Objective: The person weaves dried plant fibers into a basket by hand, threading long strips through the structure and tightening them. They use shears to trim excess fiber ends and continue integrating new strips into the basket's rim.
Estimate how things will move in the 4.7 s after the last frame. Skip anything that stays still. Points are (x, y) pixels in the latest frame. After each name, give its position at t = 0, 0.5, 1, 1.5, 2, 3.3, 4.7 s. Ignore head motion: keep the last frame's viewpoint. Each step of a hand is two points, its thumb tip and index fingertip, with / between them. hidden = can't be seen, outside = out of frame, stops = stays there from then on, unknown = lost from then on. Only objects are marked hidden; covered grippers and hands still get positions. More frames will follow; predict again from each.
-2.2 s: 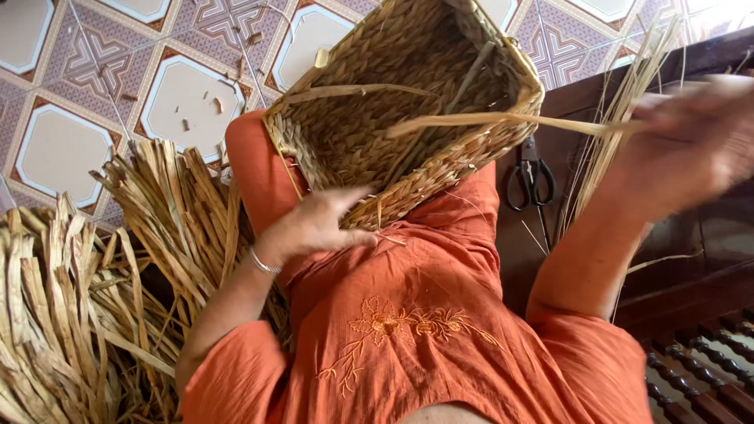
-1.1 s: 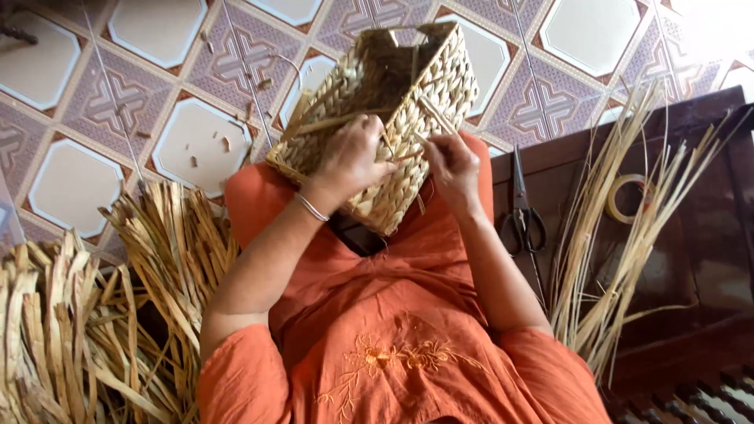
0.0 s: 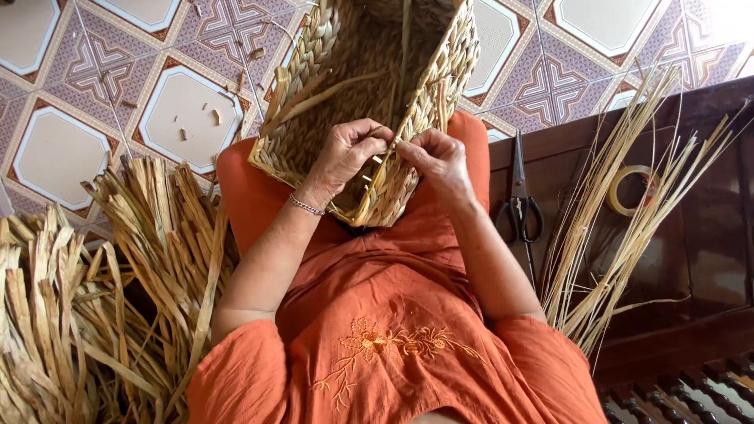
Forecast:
long dried fiber strip: (398, 143) (401, 140) (399, 143) (427, 156) (432, 201) (295, 100) (349, 110)
left hand: (383, 142)/(391, 136) (394, 143)/(401, 135) (378, 140)/(381, 141) (393, 139)/(393, 127) (399, 153)/(396, 153) (272, 77)/(208, 41) (383, 145)/(385, 136)
right hand: (404, 144)/(408, 149) (407, 143)/(417, 151) (409, 147)/(412, 151) (423, 161)/(428, 159) (435, 205)/(440, 215) (400, 151)/(390, 129) (405, 157)/(398, 129)

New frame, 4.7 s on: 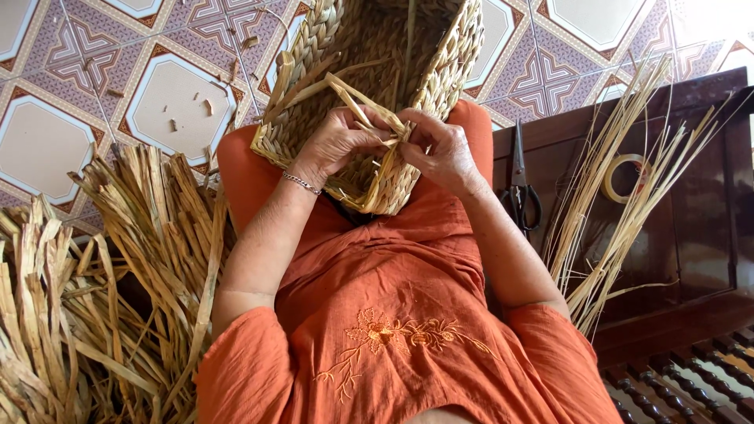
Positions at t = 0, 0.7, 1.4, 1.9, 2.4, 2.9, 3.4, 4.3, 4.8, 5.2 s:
long dried fiber strip: (348, 97) (349, 104) (351, 105) (354, 111) (388, 138) (445, 194) (420, 170) (439, 232) (303, 99) (310, 95)
left hand: (383, 134)/(384, 124) (384, 125)/(386, 116) (386, 129)/(387, 118) (386, 129)/(388, 122) (386, 127)/(389, 125) (392, 126)/(398, 126) (396, 142)/(392, 144) (399, 149)/(387, 153) (329, 101)/(330, 100) (282, 78)/(283, 63)
right hand: (404, 146)/(398, 117) (402, 137)/(414, 102) (403, 136)/(407, 132) (405, 138)/(408, 132) (422, 158)/(425, 159) (488, 251)/(492, 246) (413, 169)/(420, 173) (414, 163)/(415, 186) (400, 137)/(399, 135) (403, 145)/(392, 120)

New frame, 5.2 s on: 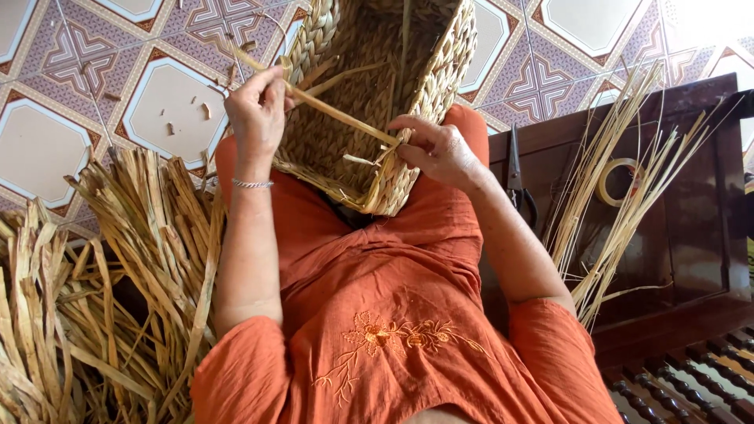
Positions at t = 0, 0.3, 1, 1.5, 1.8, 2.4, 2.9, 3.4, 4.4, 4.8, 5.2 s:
long dried fiber strip: (311, 100) (309, 100) (348, 108) (356, 105) (359, 109) (425, 174) (432, 203) (435, 219) (313, 109) (307, 95) (334, 108)
left hand: (283, 82)/(284, 68) (276, 73)/(266, 73) (383, 133)/(379, 117) (389, 133)/(389, 123) (387, 135)/(390, 128) (389, 140)/(392, 135) (396, 135)/(393, 137) (400, 152)/(392, 142) (326, 99)/(318, 88) (305, 99)/(296, 76) (316, 101)/(332, 120)
right hand: (402, 149)/(392, 124) (404, 145)/(390, 124) (402, 145)/(389, 120) (406, 146)/(412, 112) (401, 151)/(407, 143) (490, 218)/(484, 225) (416, 172)/(414, 162) (415, 190)/(424, 198) (397, 141)/(397, 140) (395, 157)/(387, 122) (397, 155)/(389, 125)

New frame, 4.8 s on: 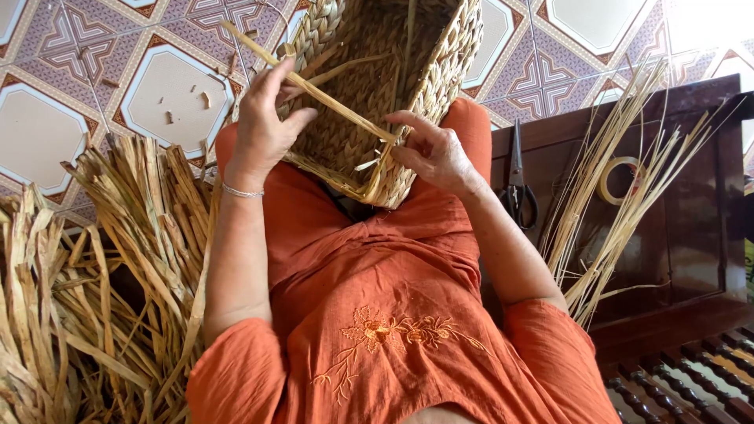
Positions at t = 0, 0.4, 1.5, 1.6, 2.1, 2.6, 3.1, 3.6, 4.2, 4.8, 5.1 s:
long dried fiber strip: (309, 87) (336, 102) (355, 111) (364, 110) (426, 203) (424, 214) (427, 211) (338, 119) (327, 107) (357, 120) (358, 124)
left hand: (306, 92)/(297, 67) (317, 94)/(333, 114) (387, 146)/(385, 133) (377, 140)/(380, 135) (389, 152)/(391, 135) (395, 160)/(390, 145) (391, 161)/(388, 156) (383, 141)/(378, 162) (314, 94)/(289, 61) (347, 121)/(357, 129) (368, 140)/(370, 131)
right hand: (396, 152)/(389, 117) (399, 151)/(391, 120) (397, 155)/(401, 149) (402, 160)/(408, 161) (468, 253)/(473, 259) (404, 182)/(412, 195) (418, 190)/(422, 210) (402, 140)/(391, 125) (394, 155)/(387, 123) stops

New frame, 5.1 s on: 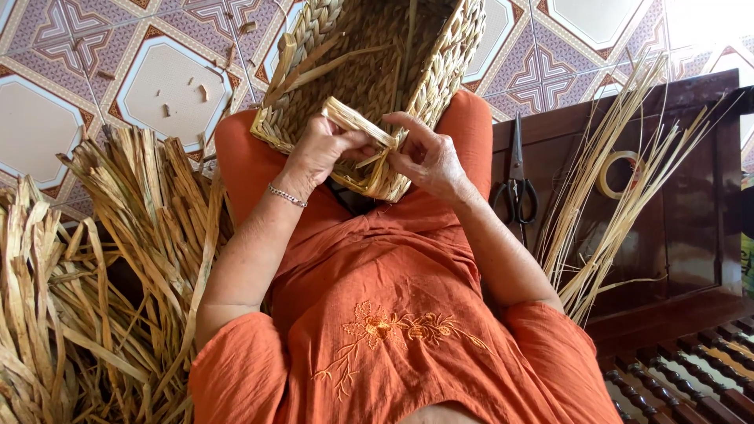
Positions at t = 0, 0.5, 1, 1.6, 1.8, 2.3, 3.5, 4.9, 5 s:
long dried fiber strip: (356, 120) (365, 116) (367, 117) (412, 199) (417, 204) (431, 210) (321, 129) (369, 146) (369, 147)
left hand: (366, 136)/(367, 127) (382, 149)/(383, 129) (378, 148)/(383, 138) (383, 149)/(388, 136) (393, 164)/(392, 140) (390, 164)/(383, 161) (372, 165)/(372, 167) (370, 145)/(375, 133) (369, 145)/(372, 137)
right hand: (391, 156)/(387, 115) (395, 157)/(405, 111) (392, 161)/(397, 161) (426, 229)/(427, 222) (405, 180)/(404, 178) (415, 185)/(418, 195) (387, 160)/(380, 132) (393, 171)/(384, 128) (392, 170)/(385, 125)

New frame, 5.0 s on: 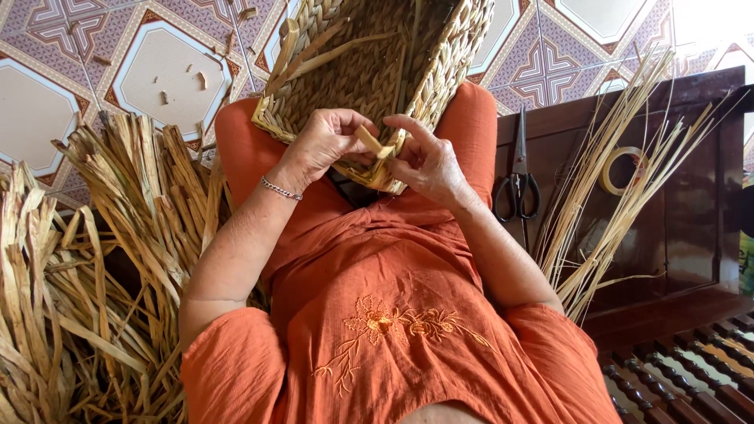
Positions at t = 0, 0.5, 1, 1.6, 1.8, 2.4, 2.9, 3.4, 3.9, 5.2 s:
long dried fiber strip: (371, 140) (372, 140) (381, 143) (405, 195) (411, 198) (426, 218) (426, 218) (382, 145) (338, 103) (367, 134)
left hand: (371, 138)/(374, 131) (383, 148)/(381, 143) (380, 146)/(378, 141) (384, 151)/(387, 139) (381, 154)/(390, 141) (387, 166)/(383, 152) (386, 162)/(381, 152) (386, 151)/(380, 156) (358, 120)/(360, 113) (366, 148)/(370, 133)
right hand: (394, 164)/(388, 119) (394, 161)/(411, 121) (391, 160)/(394, 157) (440, 228)/(438, 236) (439, 246)/(444, 249) (408, 185)/(418, 201) (413, 187)/(412, 208) (399, 151)/(390, 125) (387, 163)/(382, 135) (390, 168)/(386, 127)

